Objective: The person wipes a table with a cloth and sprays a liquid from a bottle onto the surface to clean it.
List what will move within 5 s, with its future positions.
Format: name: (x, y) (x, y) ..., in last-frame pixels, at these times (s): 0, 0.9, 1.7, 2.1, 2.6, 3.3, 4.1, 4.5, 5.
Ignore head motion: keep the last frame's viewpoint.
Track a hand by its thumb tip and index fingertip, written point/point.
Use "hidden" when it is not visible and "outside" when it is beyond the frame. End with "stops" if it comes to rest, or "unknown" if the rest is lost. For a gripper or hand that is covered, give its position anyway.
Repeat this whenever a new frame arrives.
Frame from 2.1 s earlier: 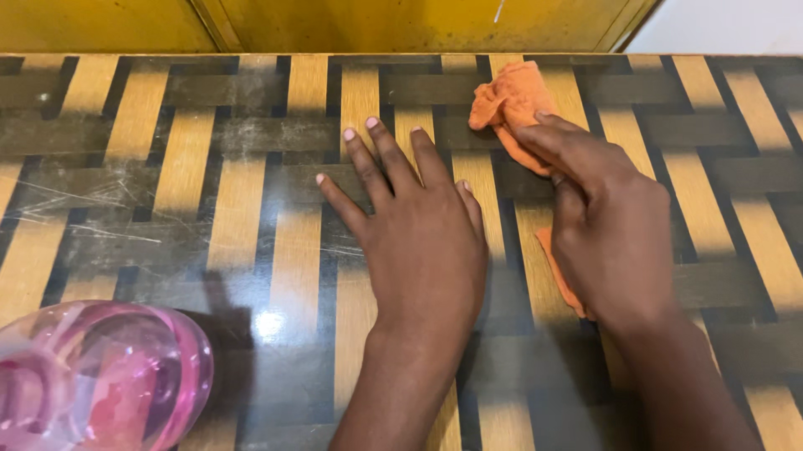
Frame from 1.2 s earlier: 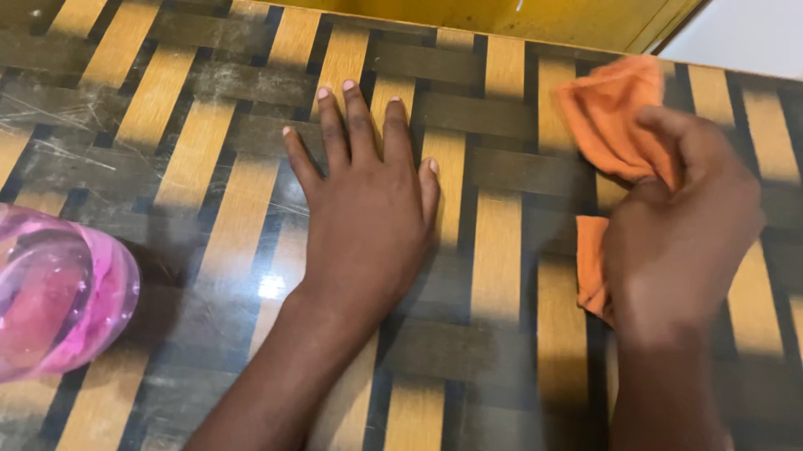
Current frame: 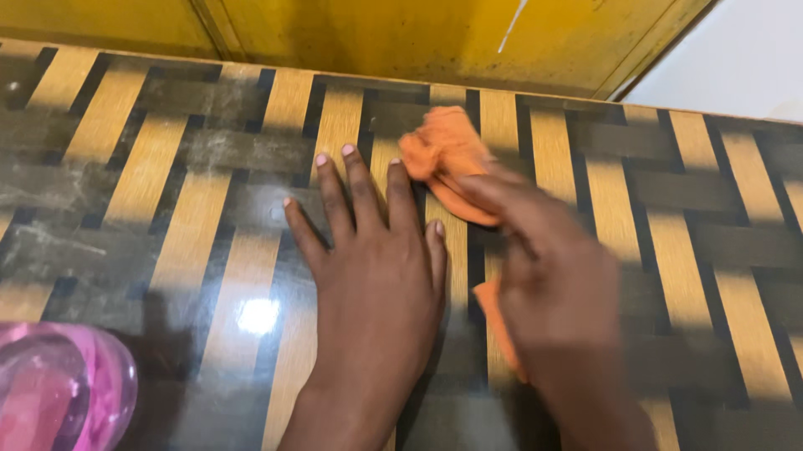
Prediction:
orange cloth: (454, 165) (639, 197) (555, 190) (452, 190) (563, 184) (533, 173) (584, 176) (593, 243) (427, 284)
left hand: (433, 225)/(387, 165) (444, 238)/(392, 169) (449, 239)/(422, 183) (421, 222)/(379, 162) (433, 232)/(390, 171) (431, 243)/(383, 180) (425, 241)/(376, 175) (357, 338)/(324, 260) (329, 357)/(282, 282)
right hand: (520, 236)/(481, 182) (678, 256)/(665, 194) (597, 265)/(569, 187) (510, 273)/(462, 204) (605, 276)/(568, 199) (570, 266)/(534, 203) (609, 261)/(591, 187) (635, 346)/(610, 263) (459, 411)/(418, 322)

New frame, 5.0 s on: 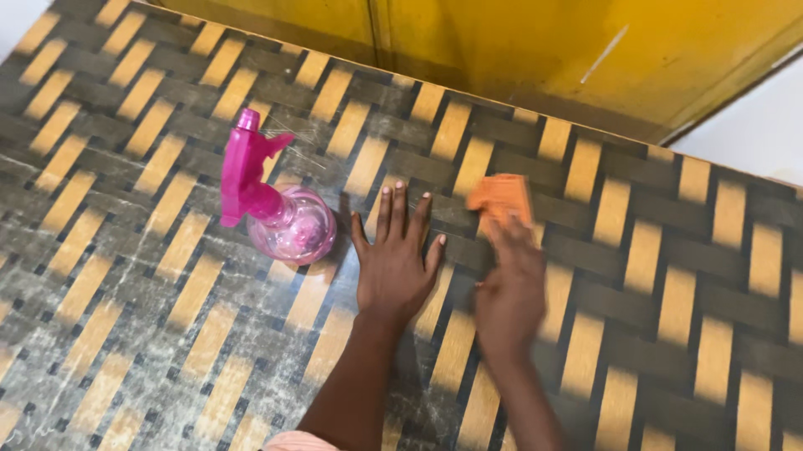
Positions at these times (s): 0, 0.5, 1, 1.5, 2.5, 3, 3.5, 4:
orange cloth: (503, 207) (637, 232) (494, 250) (439, 304) (355, 341) (501, 329) (468, 323) (308, 308)
pink spray bottle: (276, 210) (276, 210) (276, 210) (276, 210) (276, 210) (276, 210) (276, 210) (309, 220)
left hand: (439, 234)/(423, 189) (440, 235)/(423, 190) (425, 241)/(417, 200) (394, 309)/(394, 263) (344, 342)/(348, 295) (323, 379)/(321, 327) (302, 368)/(301, 317) (289, 221)/(226, 124)
right hand: (502, 281)/(494, 224) (648, 280)/(640, 243) (488, 321)/(510, 267) (424, 390)/(429, 330) (360, 411)/(339, 360) (500, 388)/(506, 334) (468, 380)/(471, 328) (304, 377)/(294, 325)

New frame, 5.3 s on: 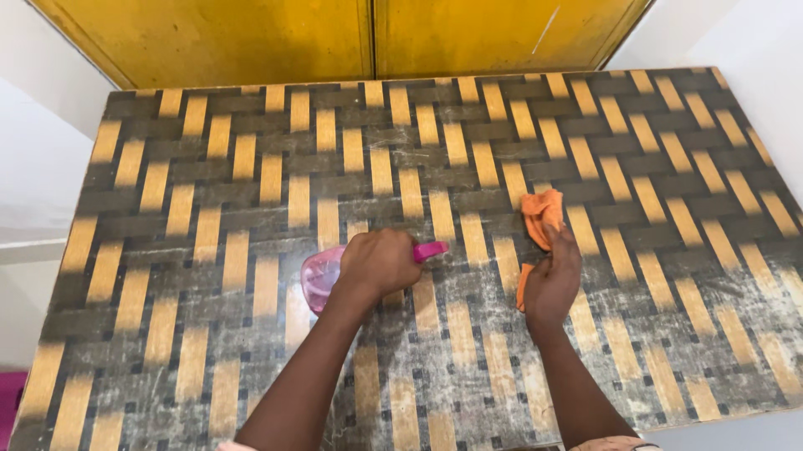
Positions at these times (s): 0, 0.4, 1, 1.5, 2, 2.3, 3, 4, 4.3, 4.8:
orange cloth: (541, 220) (539, 225) (424, 210) (552, 213) (416, 253) (587, 216) (506, 211) (464, 239) (484, 224) (466, 225)
pink spray bottle: (336, 273) (342, 259) (348, 250) (352, 251) (346, 241) (362, 240) (388, 243) (378, 232) (370, 237) (357, 243)
left hand: (417, 265)/(410, 261) (417, 225)/(402, 242) (406, 203)/(395, 206) (417, 204)/(404, 208) (420, 204)/(417, 202) (446, 219)/(447, 215) (485, 232)/(467, 234) (470, 209)/(461, 209) (455, 206)/(441, 205) (430, 205)/(425, 191)
right hand: (550, 260)/(549, 224) (548, 265)/(543, 229) (442, 241)/(423, 210) (561, 258)/(551, 220) (437, 286)/(419, 256) (587, 261)/(576, 232) (517, 244)/(507, 230) (474, 269)/(460, 249) (504, 278)/(496, 231) (490, 287)/(462, 241)

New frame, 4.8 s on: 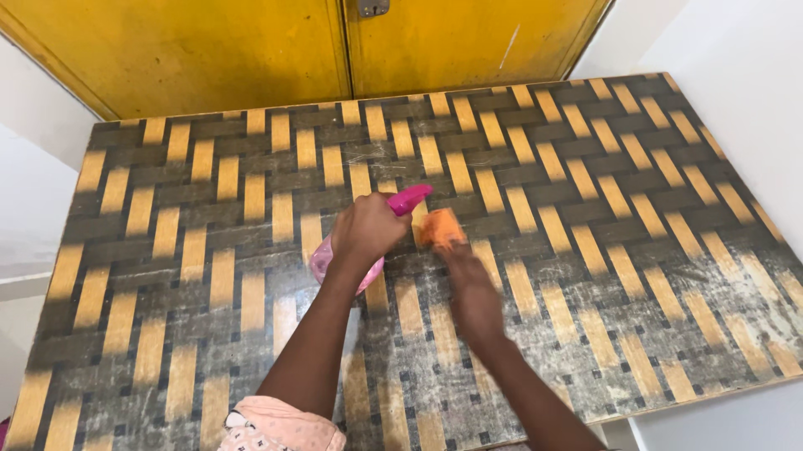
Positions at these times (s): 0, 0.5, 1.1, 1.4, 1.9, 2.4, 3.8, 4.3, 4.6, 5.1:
orange cloth: (443, 232) (429, 221) (511, 172) (407, 160) (394, 223) (484, 212) (558, 216) (468, 223) (475, 221) (599, 203)
pink spray bottle: (341, 258) (342, 255) (335, 255) (337, 253) (345, 255) (340, 258) (386, 269) (402, 262) (405, 262) (496, 258)
left hand: (405, 215)/(401, 203) (405, 208)/(394, 209) (379, 197)/(365, 208) (381, 194)/(369, 205) (383, 192)/(364, 202) (391, 199)/(373, 210) (468, 245)/(444, 248) (487, 247)/(465, 248) (478, 247)/(460, 247) (564, 231)/(551, 223)
right hand: (471, 290)/(441, 248) (468, 261)/(442, 222) (517, 208)/(512, 174) (423, 193)/(411, 165) (412, 252)/(392, 219) (502, 253)/(487, 218) (570, 253)/(567, 221) (482, 288)/(478, 264) (499, 270)/(492, 243) (613, 238)/(612, 207)

